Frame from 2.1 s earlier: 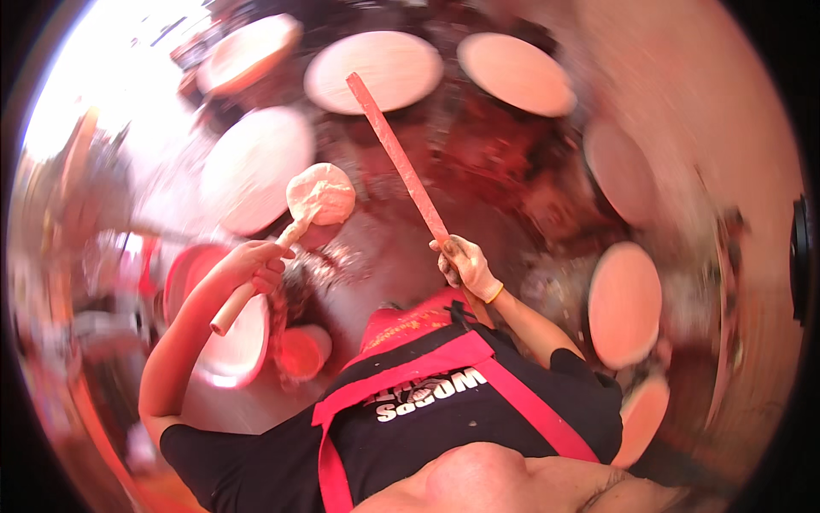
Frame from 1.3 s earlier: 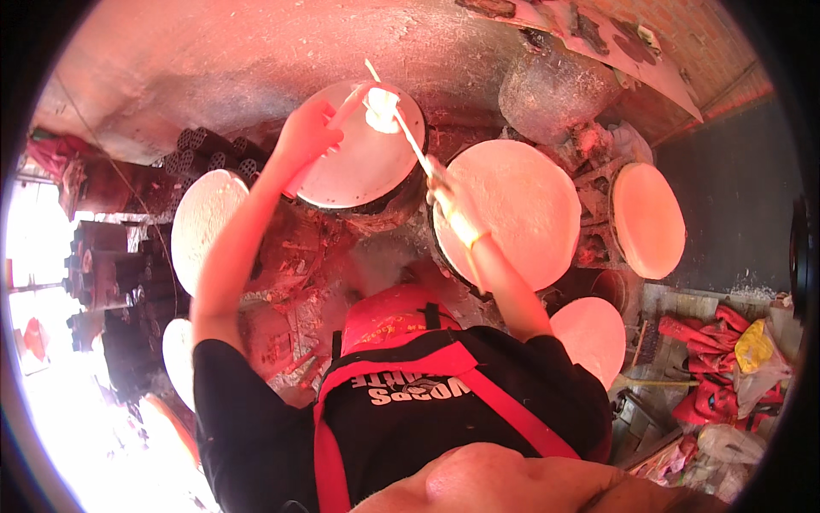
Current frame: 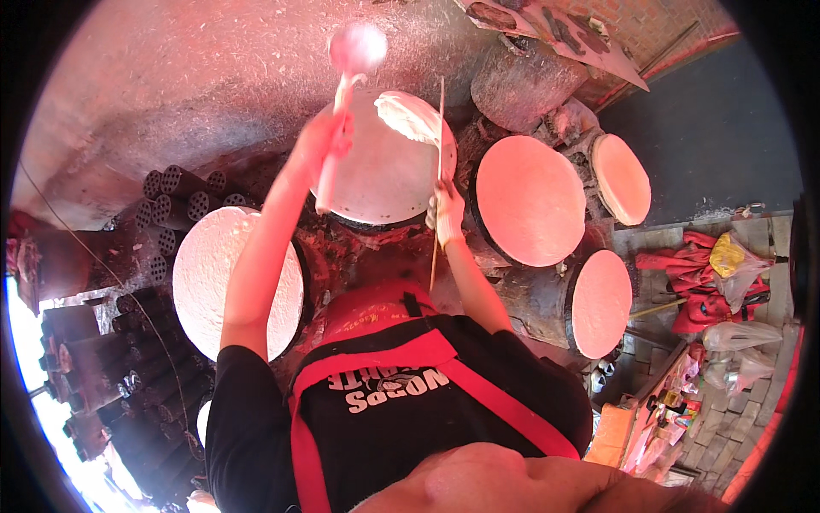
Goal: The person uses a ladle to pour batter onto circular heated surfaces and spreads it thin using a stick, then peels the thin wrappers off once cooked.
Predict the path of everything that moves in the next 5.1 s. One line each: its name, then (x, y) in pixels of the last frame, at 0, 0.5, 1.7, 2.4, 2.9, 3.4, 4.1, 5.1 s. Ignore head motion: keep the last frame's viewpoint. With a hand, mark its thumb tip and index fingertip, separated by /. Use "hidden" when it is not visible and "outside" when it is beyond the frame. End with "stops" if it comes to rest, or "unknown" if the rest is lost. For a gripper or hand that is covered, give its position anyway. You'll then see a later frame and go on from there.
metal ladle with wooden handle: (343, 95) (334, 193) (331, 277) (374, 289) (329, 305) (309, 372) (345, 337) (388, 283)
long flat wooden stick: (439, 173) (399, 163) (425, 131) (416, 184) (445, 212) (328, 210) (412, 221) (451, 193)
left hand: (343, 115)/(352, 120) (343, 204)/(345, 210) (360, 282)/(365, 287) (415, 322)/(408, 308) (351, 327)/(352, 319) (340, 391)/(339, 380) (374, 360)/(371, 347) (403, 300)/(405, 296)
right hand: (437, 186)/(441, 174) (406, 174)/(401, 165) (433, 140)/(425, 138) (460, 186)/(446, 185) (489, 250)/(477, 241) (327, 223)/(331, 209) (420, 236)/(412, 220) (447, 211)/(451, 195)

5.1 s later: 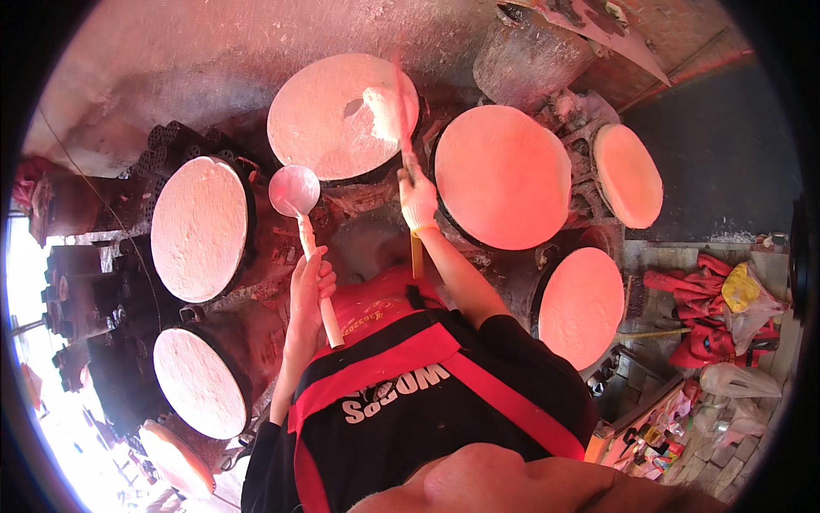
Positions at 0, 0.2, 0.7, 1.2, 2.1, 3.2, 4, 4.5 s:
metal ladle with wooden handle: (306, 231) (314, 220) (315, 225) (315, 213) (287, 203) (415, 280) (474, 225) (519, 225)
long flat wooden stick: (409, 154) (398, 125) (403, 159) (400, 145) (358, 188) (542, 117) (637, 129) (594, 179)
thin round wrapper: (502, 177) (502, 177) (502, 177) (502, 177) (502, 177) (491, 175) (667, 135) (632, 178)
left hand: (317, 250)/(325, 247) (321, 243)/(329, 241) (322, 250)/(327, 246) (321, 234)/(325, 235) (287, 212)/(291, 214) (403, 303)/(420, 299) (458, 241)/(476, 240) (514, 248)/(518, 245)
right hand: (400, 173)/(409, 157) (394, 127)/(398, 117) (399, 167)/(398, 154) (409, 160)/(401, 158) (375, 223)/(379, 205) (557, 156)/(561, 158) (673, 164)/(674, 151) (611, 210)/(621, 200)

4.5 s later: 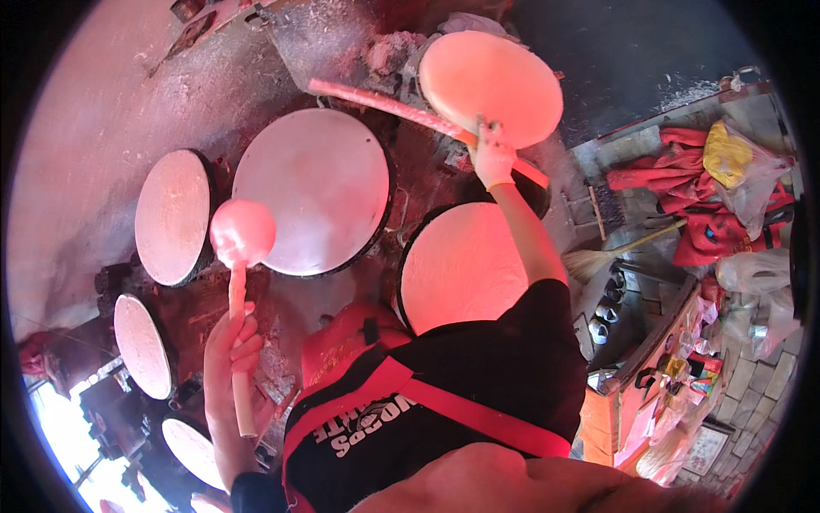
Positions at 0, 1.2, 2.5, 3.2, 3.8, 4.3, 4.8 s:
metal ladle with wooden handle: (237, 285) (264, 147) (226, 317) (235, 341) (239, 358) (213, 344) (191, 390)
long flat wooden stick: (429, 121) (352, 247) (351, 214) (332, 193) (334, 234) (342, 267) (253, 222)
left hand: (234, 313)/(250, 301) (241, 165)/(244, 160) (247, 326)/(251, 323) (255, 339)/(257, 337) (259, 361)/(262, 358) (228, 361)/(233, 349) (206, 402)/(208, 390)
right hand: (474, 142)/(481, 123) (339, 269)/(354, 254) (351, 228)/(351, 216) (358, 215)/(347, 202) (405, 262)/(384, 249) (354, 327)/(354, 305) (242, 235)/(254, 220)

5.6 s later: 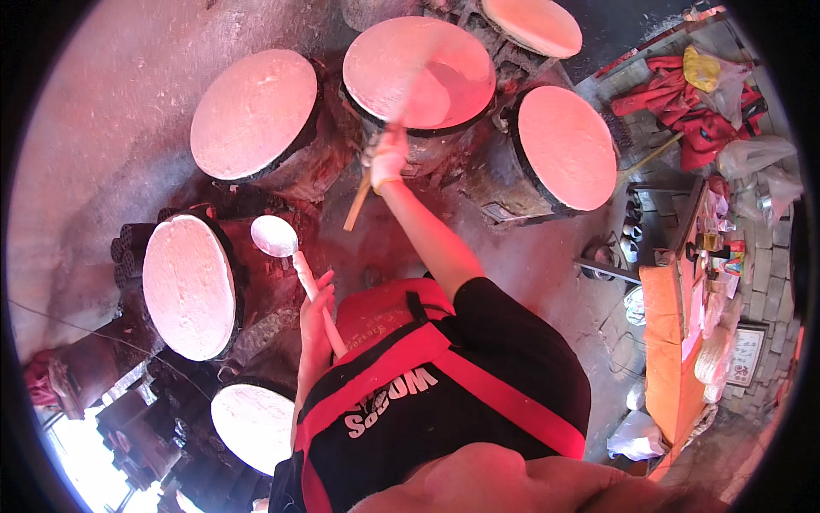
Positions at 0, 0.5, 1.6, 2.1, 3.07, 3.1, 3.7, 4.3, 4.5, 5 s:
metal ladle with wooden handle: (302, 268) (329, 248) (408, 178) (400, 171) (395, 102) (391, 99) (367, 207) (492, 200) (509, 192) (519, 177)
long flat wooden stick: (397, 126) (441, 133) (454, 95) (471, 119) (474, 135) (482, 125) (427, 163) (581, 81) (571, 82) (634, 98)
thin round wrapper: (566, 147) (566, 147) (566, 147) (566, 147) (566, 147) (566, 147) (566, 147) (566, 147) (566, 148) (589, 128)
left hand: (329, 287)/(326, 274) (357, 269)/(348, 255) (430, 200)/(429, 204) (413, 192)/(412, 193) (396, 112)/(397, 115) (390, 112)/(393, 116) (375, 217)/(372, 222) (488, 218)/(499, 212) (506, 209)/(515, 203) (520, 191)/(523, 189)
right hand: (389, 127)/(397, 118) (443, 142)/(438, 133) (469, 110)/(464, 98) (469, 129)/(470, 120) (471, 144)/(469, 131) (480, 138)/(480, 125) (457, 207)/(456, 183) (593, 109)/(592, 110) (584, 107)/(582, 108) (624, 109)/(617, 106)

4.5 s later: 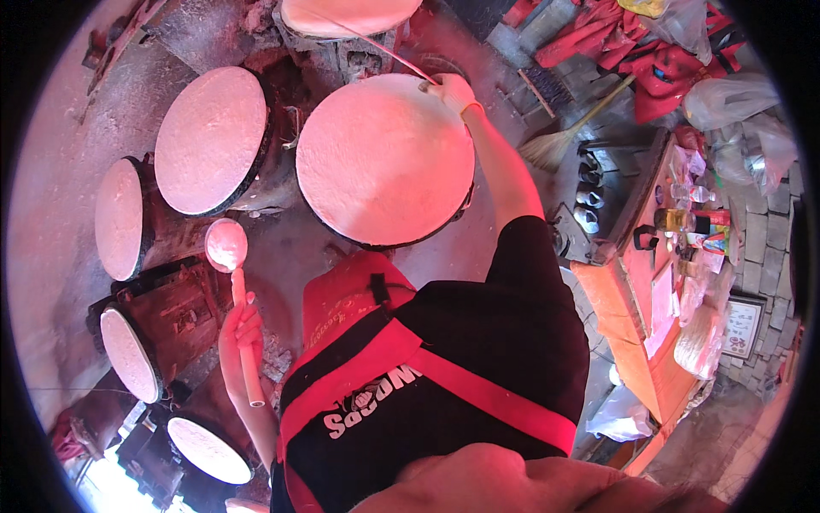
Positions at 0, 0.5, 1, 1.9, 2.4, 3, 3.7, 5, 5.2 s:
metal ladle with wooden handle: (238, 285) (245, 265) (219, 195) (198, 251) (311, 413) (412, 439) outside (331, 264) (382, 104)
long flat wooden stick: (400, 59) (500, 48) outside (230, 71) (244, 373) (377, 464) (375, 480) (399, 190) (457, 102)
thin round wrapper: (384, 159) (395, 128) outside outside stops
left hand: (236, 305)/(247, 295) (244, 284)/(256, 274) (216, 214)/(226, 209) (199, 269)/(205, 258) (315, 413)/(315, 410) (418, 433)/(413, 437) outside (341, 301)/(318, 303) (387, 133)/(367, 119)
right hand: (423, 86)/(431, 86) (481, 70)/(476, 68) outside (283, 88)/(295, 76) (284, 335)/(279, 327) (360, 443)/(358, 454) (352, 443)/(352, 463) (492, 213)/(471, 191) (489, 133)/(472, 110)

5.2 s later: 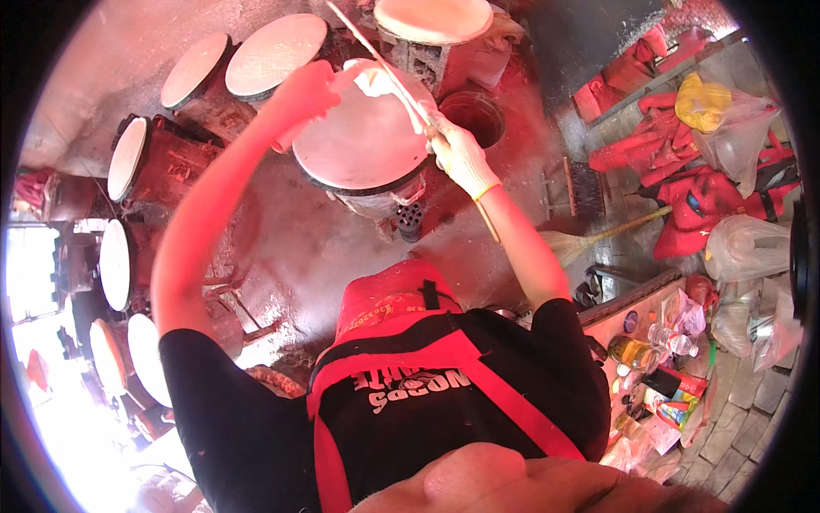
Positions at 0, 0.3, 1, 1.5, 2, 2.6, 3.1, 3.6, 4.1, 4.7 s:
metal ladle with wooden handle: (341, 80) (388, 114) (370, 90) (337, 49) (262, 159) (253, 228) (273, 259) (261, 272) (254, 258) (222, 251)
long flat wooden stick: (410, 103) (443, 155) (408, 176) (396, 164) (381, 151) (415, 153) (377, 140) (368, 139) (388, 155) (326, 170)
left hand: (334, 98)/(328, 87) (385, 140)/(376, 130) (348, 101)/(353, 100) (330, 77)/(332, 71) (273, 178)/(266, 186) (269, 235)/(271, 236) (291, 264)/(294, 270) (282, 289)/(282, 277) (271, 271)/(273, 263) (232, 268)/(238, 259)
right hand: (429, 137)/(425, 116) (451, 193)/(453, 171) (393, 198)/(406, 186) (386, 175)/(398, 168) (378, 166)/(382, 158) (409, 166)/(414, 159) (393, 161)/(388, 151) (405, 160)/(396, 153) (422, 180)/(415, 173) (320, 193)/(318, 191)

